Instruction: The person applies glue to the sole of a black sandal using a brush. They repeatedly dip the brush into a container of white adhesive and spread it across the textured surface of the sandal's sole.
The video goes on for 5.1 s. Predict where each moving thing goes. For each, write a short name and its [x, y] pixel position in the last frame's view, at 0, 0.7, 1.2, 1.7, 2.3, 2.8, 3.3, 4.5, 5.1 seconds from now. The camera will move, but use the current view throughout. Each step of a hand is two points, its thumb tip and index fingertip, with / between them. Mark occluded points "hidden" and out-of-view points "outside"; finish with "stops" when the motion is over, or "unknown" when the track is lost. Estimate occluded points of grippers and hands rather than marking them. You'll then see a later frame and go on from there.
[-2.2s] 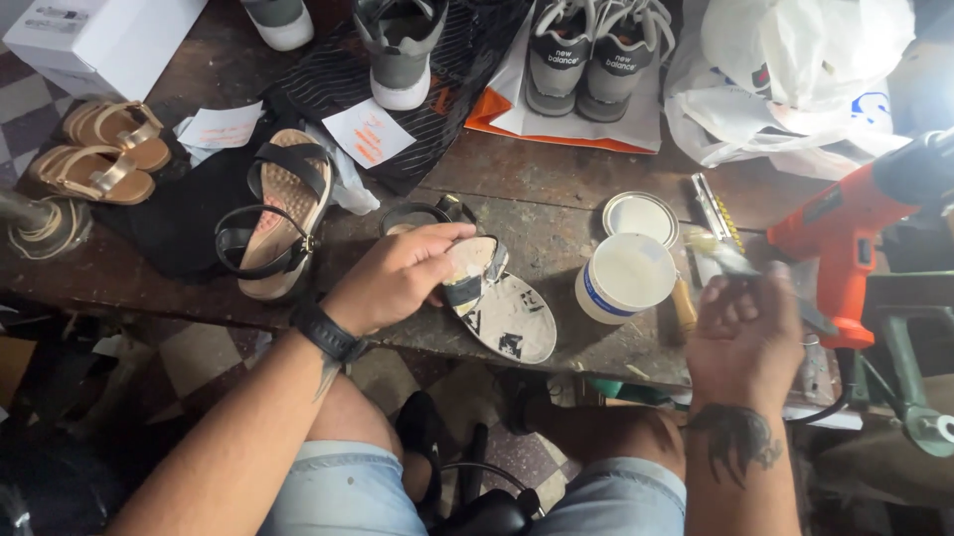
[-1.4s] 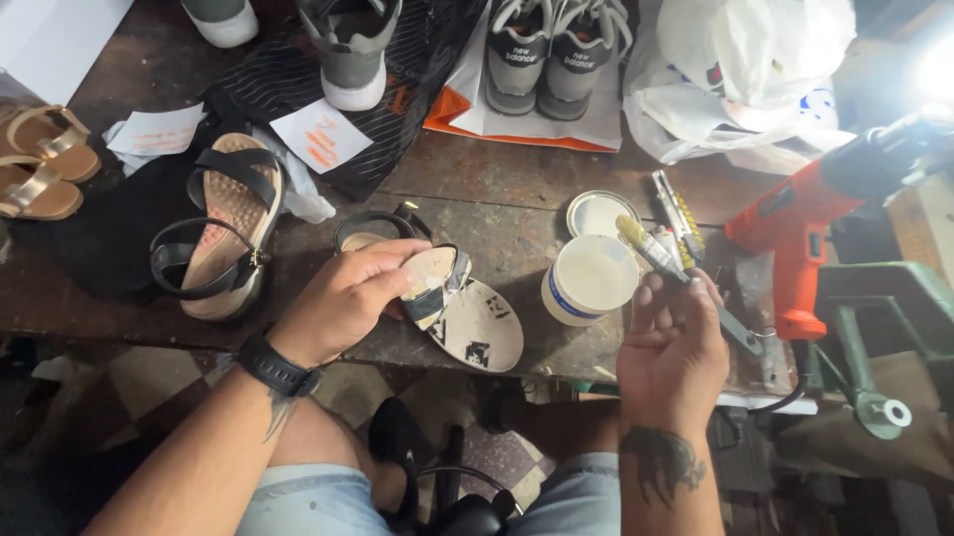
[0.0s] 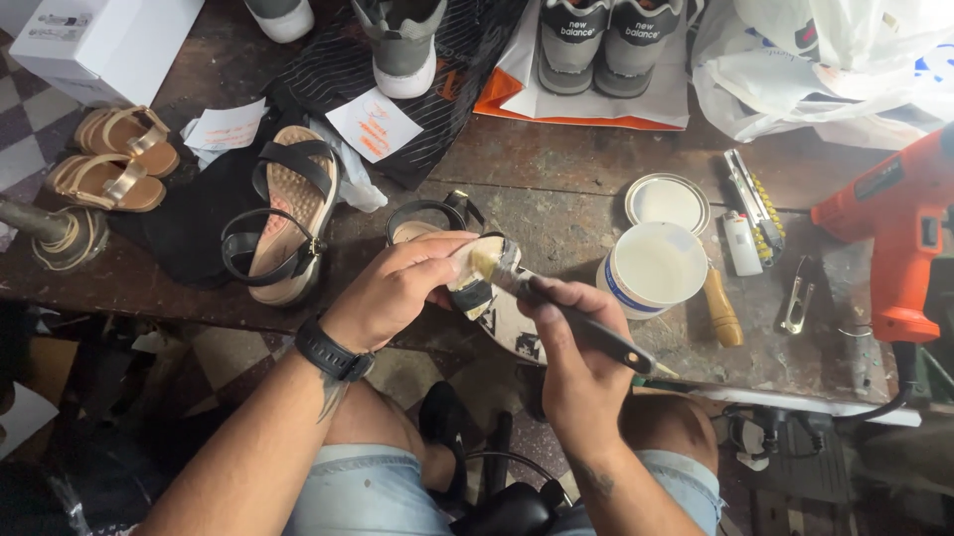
black-handled glue brush: [563, 311] [555, 309] [567, 319] [553, 321] [558, 337] [594, 307] [594, 310] [578, 297] [690, 339]
left hand: [452, 265]/[481, 246] [445, 250]/[481, 234] [443, 258]/[482, 237] [451, 259]/[485, 236] [445, 254]/[482, 234] [448, 252]/[486, 230] [446, 248]/[482, 230] [457, 298]/[475, 264] [451, 313]/[475, 255]
right hand: [547, 303]/[556, 290] [532, 299]/[552, 284] [536, 314]/[570, 285] [521, 318]/[554, 282] [528, 336]/[553, 289] [555, 307]/[576, 263] [561, 308]/[579, 267] [549, 302]/[572, 259] [650, 327]/[668, 314]

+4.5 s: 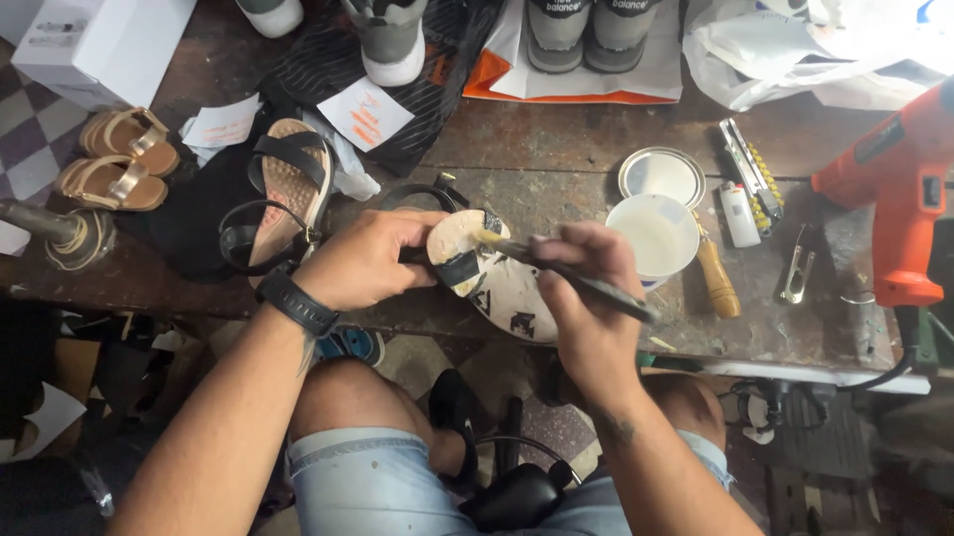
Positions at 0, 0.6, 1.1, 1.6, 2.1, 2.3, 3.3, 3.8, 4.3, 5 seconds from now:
black-handled glue brush: [563, 272] [673, 308] [677, 217] [759, 224] [757, 230] [580, 272] [549, 309] [552, 311] [560, 290] [569, 276]
left hand: [446, 280]/[463, 246] [442, 295]/[464, 238] [456, 288]/[458, 259] [456, 285]/[438, 274] [452, 284]/[454, 253] [455, 283]/[448, 259] [455, 279]/[439, 266] [453, 275]/[438, 263] [452, 278]/[440, 259] [446, 284]/[443, 249]
right hand: [535, 279]/[557, 235] [634, 298]/[651, 285] [658, 220]/[660, 204] [797, 202]/[776, 216] [749, 224]/[751, 230] [563, 266]/[587, 257] [516, 304]/[540, 299] [524, 310]/[544, 302] [535, 289]/[556, 282] [548, 273]/[563, 268]

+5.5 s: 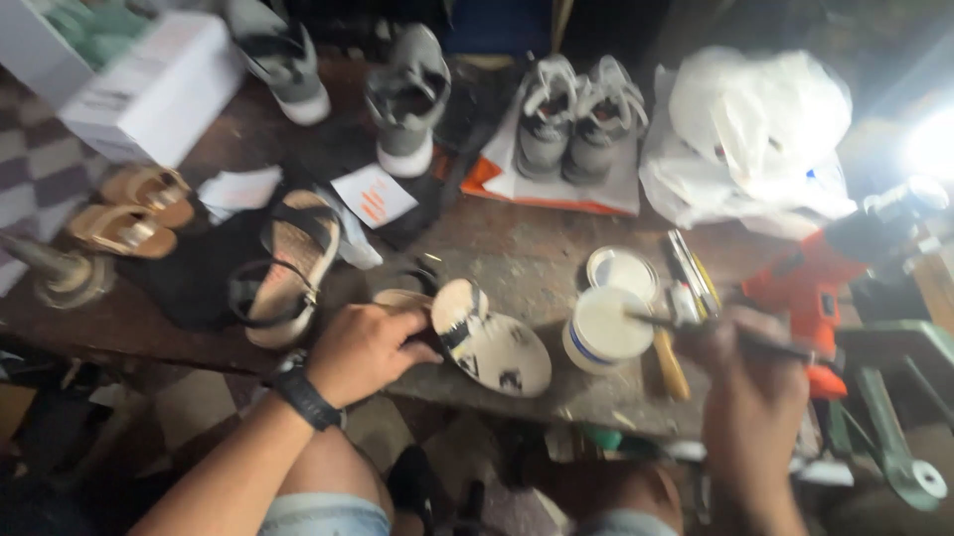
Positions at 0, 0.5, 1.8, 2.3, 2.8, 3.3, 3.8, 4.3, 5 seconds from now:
black sandal with peeled-open sole: [467, 331] [457, 341] [442, 375] [436, 376] [436, 376] [435, 377] [440, 373] [432, 374] [437, 368]
black-handled glue brush: [724, 335] [633, 300] [620, 387] [546, 399] [549, 391] [547, 390] [547, 408] [544, 380] [528, 361]
left hand: [438, 357]/[433, 326] [428, 364]/[418, 345] [391, 393]/[398, 385] [394, 395]/[395, 389] [394, 394]/[399, 387] [393, 393]/[400, 387] [392, 389]/[404, 375] [408, 397]/[400, 381] [421, 394]/[412, 376]
right hand: [702, 329]/[699, 330] [630, 299]/[632, 295] [616, 377]/[618, 369] [524, 390]/[531, 383] [519, 380]/[526, 374] [517, 380]/[525, 372] [519, 393]/[525, 388] [520, 365]/[525, 364] [515, 353]/[517, 347]

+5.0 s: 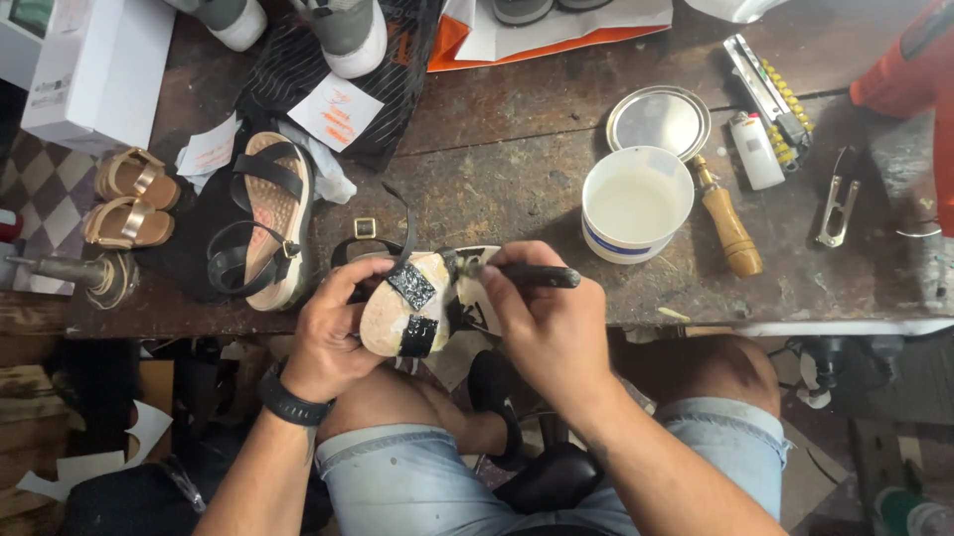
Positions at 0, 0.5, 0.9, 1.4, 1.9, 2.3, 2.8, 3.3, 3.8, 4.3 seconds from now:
black sandal with peeled-open sole: [426, 298] [426, 297] [429, 281] [438, 268] [424, 277] [418, 285] [424, 276] [403, 274] [403, 271] [404, 265]
black-handled glue brush: [514, 274] [524, 283] [534, 294] [666, 151] [751, 132] [763, 135] [693, 138] [465, 232] [459, 241] [458, 238]
left hand: [413, 330]/[401, 312] [411, 329]/[401, 311] [408, 319]/[397, 288] [395, 298]/[397, 252] [376, 295]/[385, 249] [376, 303]/[381, 263] [379, 294]/[381, 241] [366, 286]/[374, 247] [364, 284]/[375, 245] [368, 278]/[376, 246]
right hand: [495, 268]/[496, 260] [500, 283]/[499, 275] [500, 296]/[505, 281] [657, 166]/[657, 156] [784, 116]/[778, 104] [798, 103]/[777, 122] [687, 116]/[682, 131] [459, 249]/[466, 226] [441, 250]/[454, 227] [444, 250]/[458, 230]

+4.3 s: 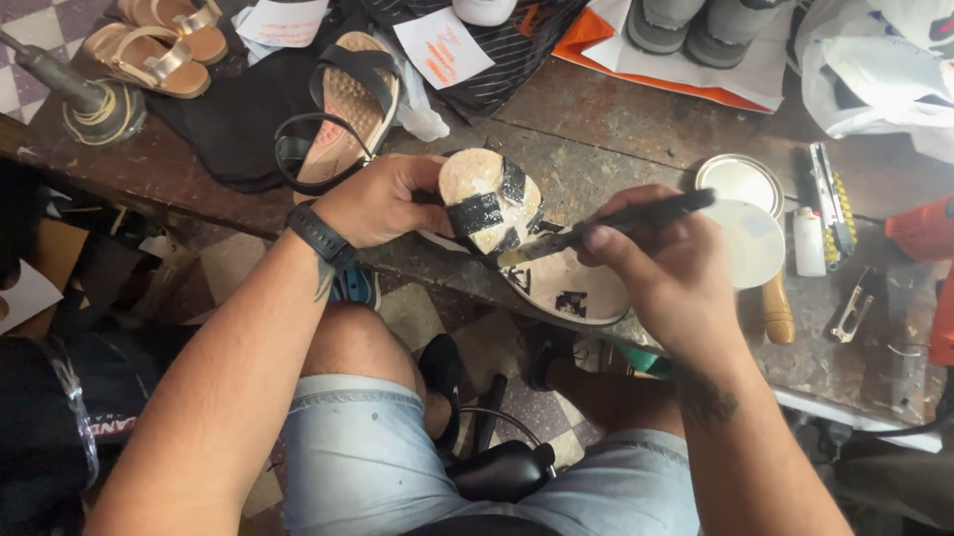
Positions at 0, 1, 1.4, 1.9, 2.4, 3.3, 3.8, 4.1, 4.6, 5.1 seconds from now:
black sandal with peeled-open sole: [507, 231] [510, 232] [507, 233] [510, 234] [512, 237] [512, 247] stops
black-handled glue brush: [605, 226] [627, 227] [613, 235] [627, 211] [630, 221] [585, 205] [582, 187] [611, 195] [601, 237] [646, 222]
left hand: [465, 231]/[486, 202] [467, 232]/[489, 202] [469, 229]/[491, 201] [471, 233]/[492, 203] [473, 234]/[495, 202] [472, 243]/[498, 194] [472, 249]/[498, 206] [474, 250]/[497, 199] [478, 255]/[487, 226] [475, 255]/[488, 220]
right hand: [589, 233]/[602, 219] [602, 234]/[620, 220] [586, 239]/[605, 224] [596, 212]/[622, 201] [599, 215]/[622, 205] [551, 205]/[569, 198] [552, 186]/[572, 176] [597, 182]/[617, 177] [588, 227]/[604, 217] [609, 223]/[627, 213]

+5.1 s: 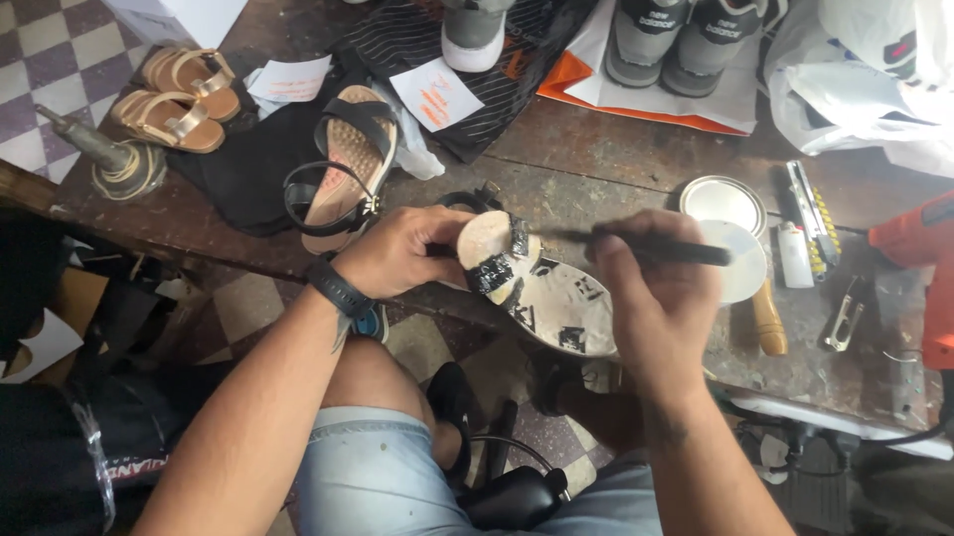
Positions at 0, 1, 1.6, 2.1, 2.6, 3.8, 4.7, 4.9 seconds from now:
black-handled glue brush: [629, 244] [623, 264] [615, 271] [605, 288] [615, 271] [672, 319] [727, 308] [899, 262]
left hand: [475, 282]/[486, 249] [472, 282]/[489, 239] [472, 283]/[483, 244] [474, 282]/[487, 243] [477, 287]/[493, 245] [479, 290]/[504, 235] stops
right hand: [595, 247]/[611, 237] [605, 268]/[615, 255] [601, 274]/[606, 260] [588, 299]/[589, 277] [601, 284]/[619, 251] [668, 336]/[666, 302] [700, 311]/[692, 299] [878, 247]/[878, 253]

